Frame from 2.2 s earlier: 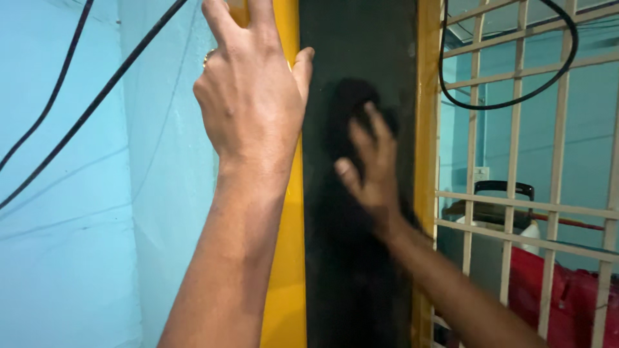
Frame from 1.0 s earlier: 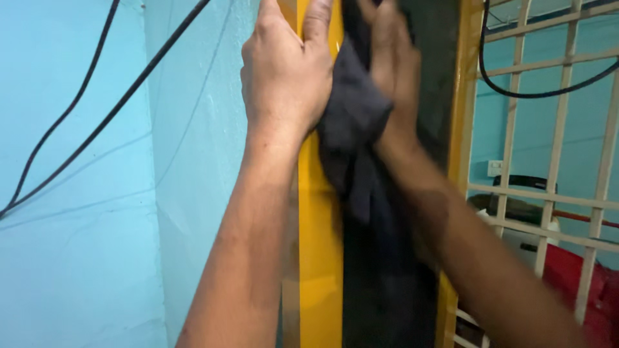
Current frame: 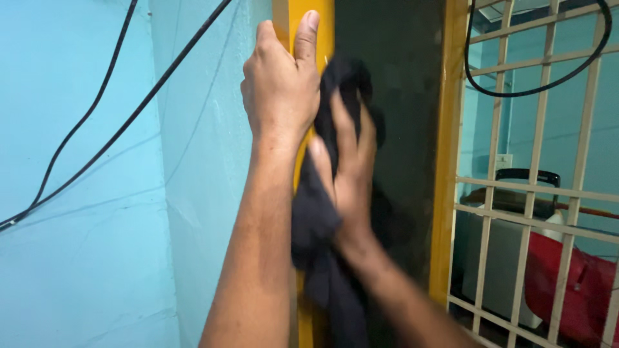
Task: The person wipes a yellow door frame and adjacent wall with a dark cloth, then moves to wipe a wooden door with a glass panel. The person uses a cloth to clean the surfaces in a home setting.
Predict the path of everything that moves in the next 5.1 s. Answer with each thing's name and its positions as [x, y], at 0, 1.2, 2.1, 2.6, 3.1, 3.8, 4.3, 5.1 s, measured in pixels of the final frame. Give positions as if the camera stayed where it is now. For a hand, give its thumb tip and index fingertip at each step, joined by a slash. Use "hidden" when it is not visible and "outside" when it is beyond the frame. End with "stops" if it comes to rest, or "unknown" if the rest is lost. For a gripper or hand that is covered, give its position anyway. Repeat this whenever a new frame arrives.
dark cloth: [331, 184] [360, 201] [412, 176] [374, 166] [387, 185] [431, 159] [418, 239] [336, 172]
left hand: [314, 15]/[290, 36] [313, 19]/[271, 22] [315, 23]/[276, 25] [312, 25]/[283, 37] [325, 41]/[278, 33] [293, 66]/[277, 55] [315, 85]/[246, 63] [195, 119]/[183, 103]
right hand: [316, 142]/[337, 97] [334, 190]/[345, 154] [404, 147]/[426, 119] [361, 176]/[367, 138] [379, 161]/[396, 127] [423, 123]/[438, 99] [405, 217]/[429, 194] [316, 159]/[322, 121]

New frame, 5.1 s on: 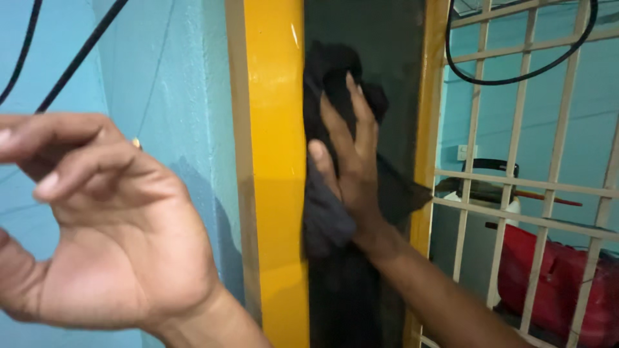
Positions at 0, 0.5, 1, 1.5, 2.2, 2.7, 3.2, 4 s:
dark cloth: [339, 159] [353, 204] [376, 182] [372, 261] [371, 242] [368, 159] [344, 227] [317, 307]
left hand: [155, 91]/[138, 68] [169, 41]/[161, 13] [243, 73]/[235, 37] [361, 124]/[300, 100] [355, 141]/[292, 129] [351, 136]/[294, 130] [309, 153]/[286, 156] [297, 190]/[264, 196]
right hand: [315, 145]/[321, 98] [327, 190]/[332, 155] [356, 157]/[368, 117] [351, 280]/[357, 252] [346, 258]/[358, 227] [346, 129]/[357, 91] [344, 234]/[339, 211] [298, 335]/[300, 293]

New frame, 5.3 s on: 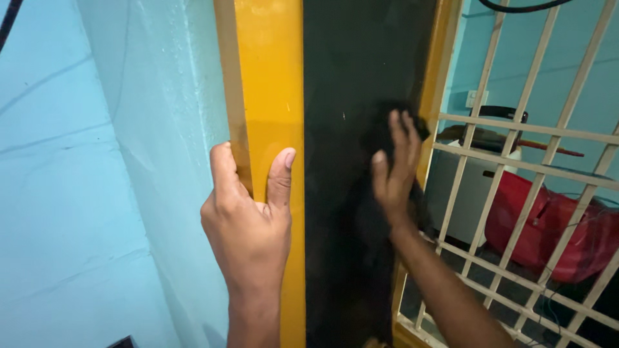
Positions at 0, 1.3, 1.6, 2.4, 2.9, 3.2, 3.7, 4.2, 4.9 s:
dark cloth: [385, 184] [396, 164] [387, 225] [389, 239] [336, 266] [361, 230] [341, 234] [394, 185] [289, 210]
left hand: [290, 153]/[248, 150] [276, 167]/[216, 158] [269, 167]/[209, 160] [273, 170]/[215, 160] [271, 175]/[214, 163] [273, 180]/[216, 167] [285, 181]/[227, 169] [283, 198]/[227, 184] [196, 227]/[236, 188]
right hand: [378, 148]/[395, 110] [398, 108]/[417, 77] [387, 184]/[405, 158] [392, 198]/[410, 172] [308, 272]/[317, 235] [342, 229]/[351, 193] [319, 231]/[329, 190] [386, 131]/[399, 97] [268, 154]/[272, 105]

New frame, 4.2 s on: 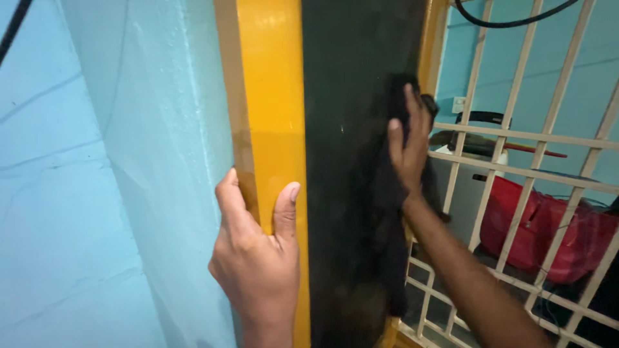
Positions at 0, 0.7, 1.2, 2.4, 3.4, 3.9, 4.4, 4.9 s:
dark cloth: [399, 174] [305, 197] [323, 312] [389, 252] [397, 263] [343, 274] [375, 260] [354, 257]
left hand: [295, 187]/[236, 175] [218, 214]/[246, 178] [249, 241]/[265, 187] [285, 262]/[276, 269] [289, 266]/[279, 268] [292, 268]/[277, 260] [289, 264]/[275, 267] [273, 274]/[257, 264]
right hand: [390, 119]/[402, 85] [282, 141]/[287, 90] [301, 312]/[301, 266] [396, 193]/[407, 160] [403, 209]/[414, 181] [329, 260]/[329, 215] [377, 197]/[391, 167] [345, 218]/[352, 178]

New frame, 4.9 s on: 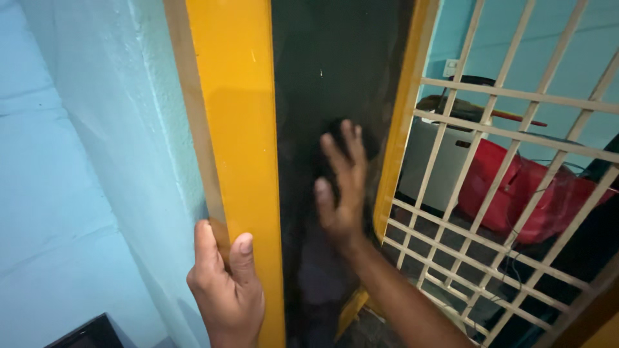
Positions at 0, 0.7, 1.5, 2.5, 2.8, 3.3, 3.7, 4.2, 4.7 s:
dark cloth: [327, 217] [292, 261] [341, 235] [252, 310] [221, 289] outside [221, 318] outside outside
left hand: [244, 231]/[228, 224] [224, 234]/[209, 228] [178, 253]/[166, 252] [131, 254]/[123, 245] [113, 263]/[106, 258] outside outside/[164, 334] outside/[171, 343] outside
right hand: [319, 179]/[327, 139] [270, 248]/[268, 206] [347, 180]/[366, 156] [246, 285]/[255, 248] [211, 243]/[223, 197] outside/[211, 330] [233, 292]/[236, 269] outside [191, 339]/[219, 293]

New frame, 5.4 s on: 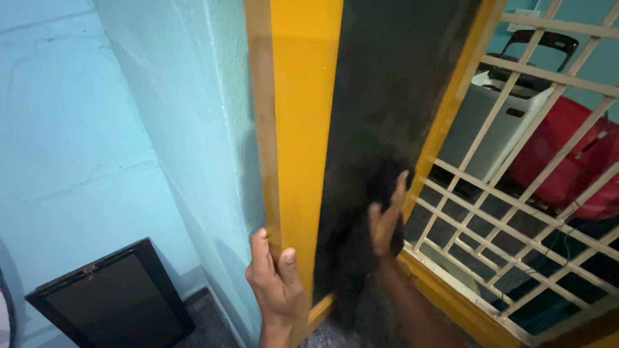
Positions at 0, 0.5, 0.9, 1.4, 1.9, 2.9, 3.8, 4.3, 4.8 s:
dark cloth: [372, 232] [320, 218] [370, 195] [389, 203] [393, 196] [340, 270] [316, 241] [315, 234] [322, 251]
left hand: [287, 246]/[274, 227] [271, 243]/[247, 223] [271, 238]/[246, 221] [266, 243]/[243, 224] [271, 239]/[247, 224] [274, 233]/[245, 218] [269, 236]/[245, 221] [284, 234]/[268, 213] [296, 197]/[283, 180]
right hand: [375, 200]/[404, 174] [302, 244]/[316, 205] [387, 148]/[411, 121] [399, 162]/[423, 150] [415, 150]/[438, 138] [336, 242]/[358, 228] [309, 244]/[315, 214] [299, 239]/[316, 200] [308, 252]/[325, 215]

